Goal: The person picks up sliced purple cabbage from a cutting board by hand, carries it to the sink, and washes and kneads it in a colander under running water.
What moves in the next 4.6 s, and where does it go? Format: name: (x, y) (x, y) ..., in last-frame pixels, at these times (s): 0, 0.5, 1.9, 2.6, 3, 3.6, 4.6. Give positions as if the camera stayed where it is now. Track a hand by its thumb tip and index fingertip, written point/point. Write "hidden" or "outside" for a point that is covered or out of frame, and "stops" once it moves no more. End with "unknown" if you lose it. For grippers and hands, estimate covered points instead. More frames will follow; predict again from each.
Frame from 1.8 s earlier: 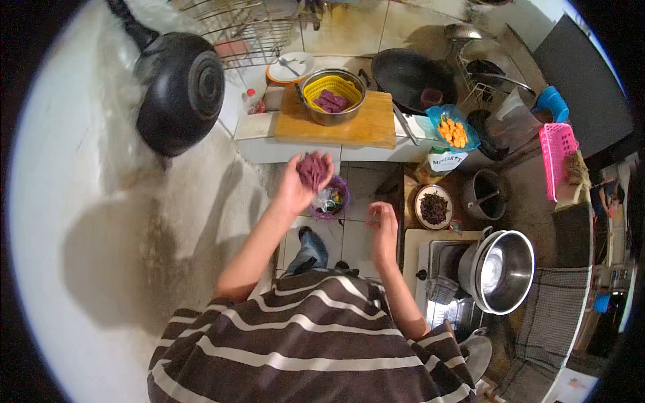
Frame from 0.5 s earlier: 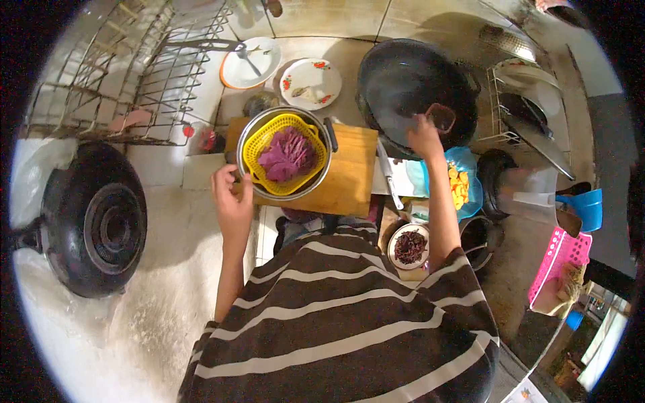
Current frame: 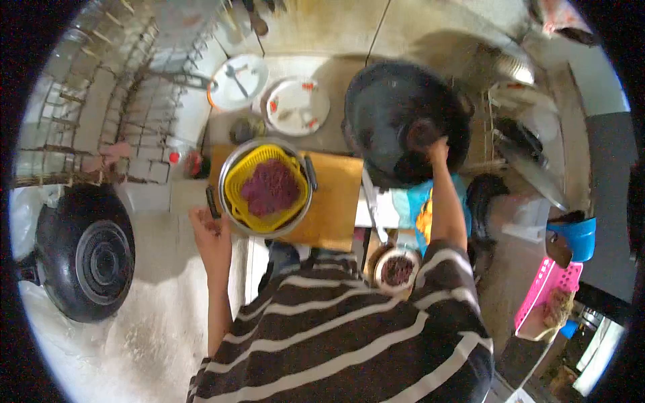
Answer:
sliced purple cabbage: (269, 187) (269, 187) (269, 187) (282, 178) (346, 110) (410, 47) (410, 19)
yellow plastic colander: (266, 187) (266, 187) (266, 187) (281, 174) (351, 102) (414, 39) (413, 9)
steel pot with black handles: (265, 187) (265, 187) (265, 187) (283, 172) (353, 101) (412, 36) (412, 10)
small pink plastic container: (422, 136) (422, 106) (410, 149) stops
left hand: (225, 217)/(208, 211) (227, 183)/(216, 169) (224, 218)/(206, 207) (222, 176)/(222, 166) (277, 65)/(259, 38) unknown
right hand: (426, 141)/(444, 138) (425, 119)/(412, 107) (299, 170)/(305, 161) (346, 176)/(330, 172) (413, 137)/(394, 122) (452, 60)/(434, 51) (459, 25)/(447, 24)

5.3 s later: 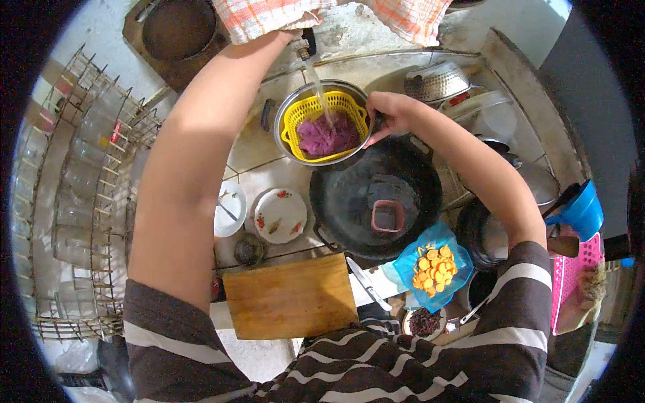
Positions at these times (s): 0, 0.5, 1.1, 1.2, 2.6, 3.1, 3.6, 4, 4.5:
sliced purple cabbage: (328, 134) (330, 137) (328, 141) (329, 141) hidden (311, 183) (303, 218) (289, 240) (273, 289)
yellow plastic colander: (324, 126) (327, 128) (325, 133) (326, 132) hidden (310, 176) (301, 212) (288, 235) (271, 286)
steel pot with black handles: (322, 123) (326, 125) (325, 130) (326, 129) hidden (314, 169) (307, 204) (295, 226) (277, 279)

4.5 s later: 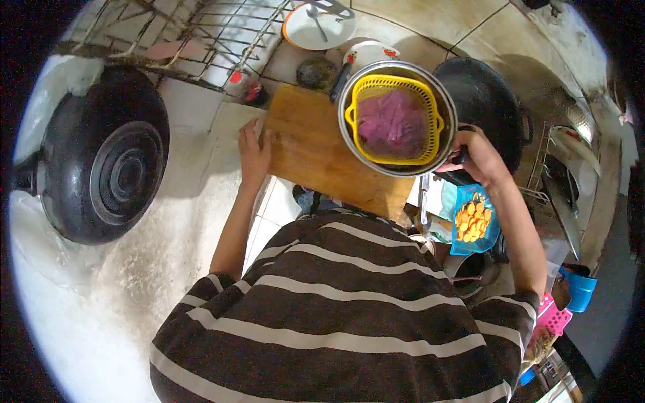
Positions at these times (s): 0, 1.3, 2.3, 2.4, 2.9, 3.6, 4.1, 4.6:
sliced purple cabbage: (392, 124) (325, 154) (318, 147) (322, 145) (320, 146) (324, 144) (315, 144) (323, 148)
yellow plastic colander: (393, 119) (333, 147) (326, 141) stops
steel pot with black handles: (396, 118) (339, 146) (331, 138) stops
wooden cutting board: (337, 151) (328, 155) (323, 157) (323, 156) (322, 156) (332, 155) stops
left hand: (269, 132)/(260, 120) (259, 156)/(257, 149) (252, 151)/(251, 144) (253, 154)/(245, 145) (316, 193)/(327, 186) (260, 177)/(256, 166) (267, 128)/(261, 115) (280, 118)/(275, 108)
right hand: (451, 140)/(442, 136) (379, 169)/(369, 158) (371, 160)/(361, 155) (375, 158)/(365, 156) (375, 156)/(367, 156) (374, 140)/(395, 126) (320, 161)/(305, 123) (323, 136)/(308, 124)

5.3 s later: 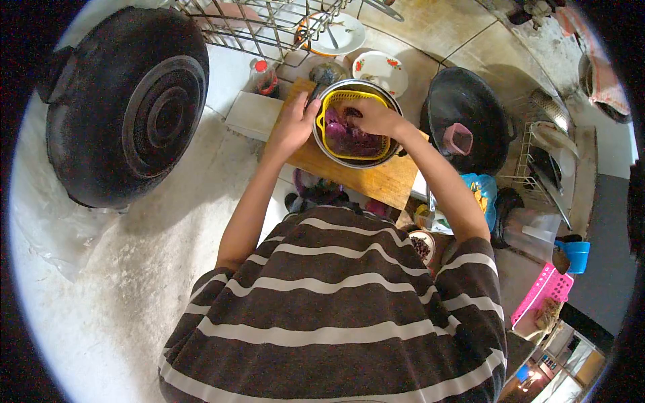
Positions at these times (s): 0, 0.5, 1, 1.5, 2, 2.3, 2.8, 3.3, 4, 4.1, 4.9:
left hand: (314, 102)/(306, 97) (316, 102)/(311, 99) (319, 102)/(319, 104) (319, 102)/(317, 105) (319, 103)/(317, 104) (316, 102)/(308, 96) stops
right hand: (353, 124)/(335, 110) (355, 134)/(349, 112) (340, 144)/(333, 112) (353, 134)/(346, 101) (351, 126)/(340, 106) (343, 144)/(333, 109) (344, 123)/(339, 101) (356, 122)/(342, 104) (347, 131)/(334, 116) (345, 124)/(336, 107) (345, 140)/(334, 111)

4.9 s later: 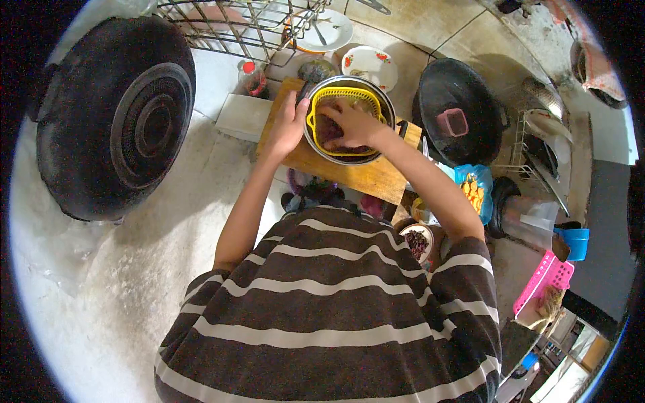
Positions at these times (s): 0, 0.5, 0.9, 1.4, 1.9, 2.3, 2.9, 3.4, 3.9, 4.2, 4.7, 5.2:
sliced purple cabbage: (331, 131) (338, 130) (326, 132) (336, 130) (331, 137) (330, 128) (329, 120) (338, 127) (333, 127) (342, 123) (333, 123) (337, 116)
left hand: (303, 100)/(297, 95) (303, 100)/(294, 96) (302, 100)/(296, 96) (302, 100)/(301, 100) (307, 102)/(303, 105) (308, 124)/(299, 116) (309, 124)/(304, 116) stops
right hand: (336, 138)/(324, 108) (337, 129)/(323, 106) (340, 138)/(325, 111) (344, 143)/(329, 108) (339, 139)/(327, 126) (331, 138)/(335, 107) (331, 137)/(332, 110) (349, 119)/(341, 102) (345, 128)/(334, 108) (353, 122)/(346, 96) (351, 128)/(345, 110) (331, 126)/(336, 106)

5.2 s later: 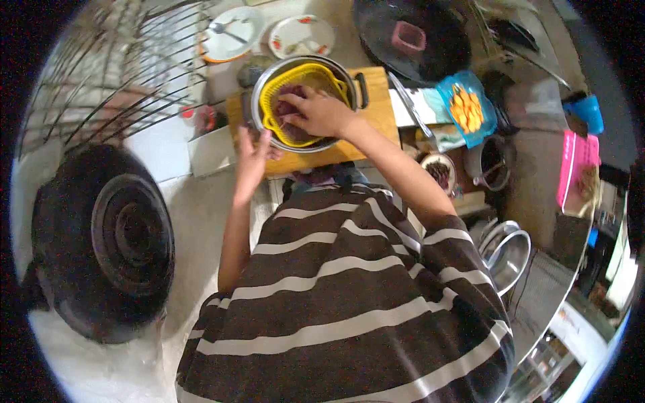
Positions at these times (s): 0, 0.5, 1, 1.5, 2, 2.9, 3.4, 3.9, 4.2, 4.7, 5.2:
right hand: (289, 119)/(282, 98) (303, 105)/(287, 91) (296, 117)/(283, 100) (307, 106)/(288, 84) (308, 109)/(291, 88) (308, 115)/(297, 90) (306, 112)/(291, 84) (303, 112)/(298, 87) (315, 107)/(293, 87) (306, 100)/(287, 87) (324, 103)/(300, 88)

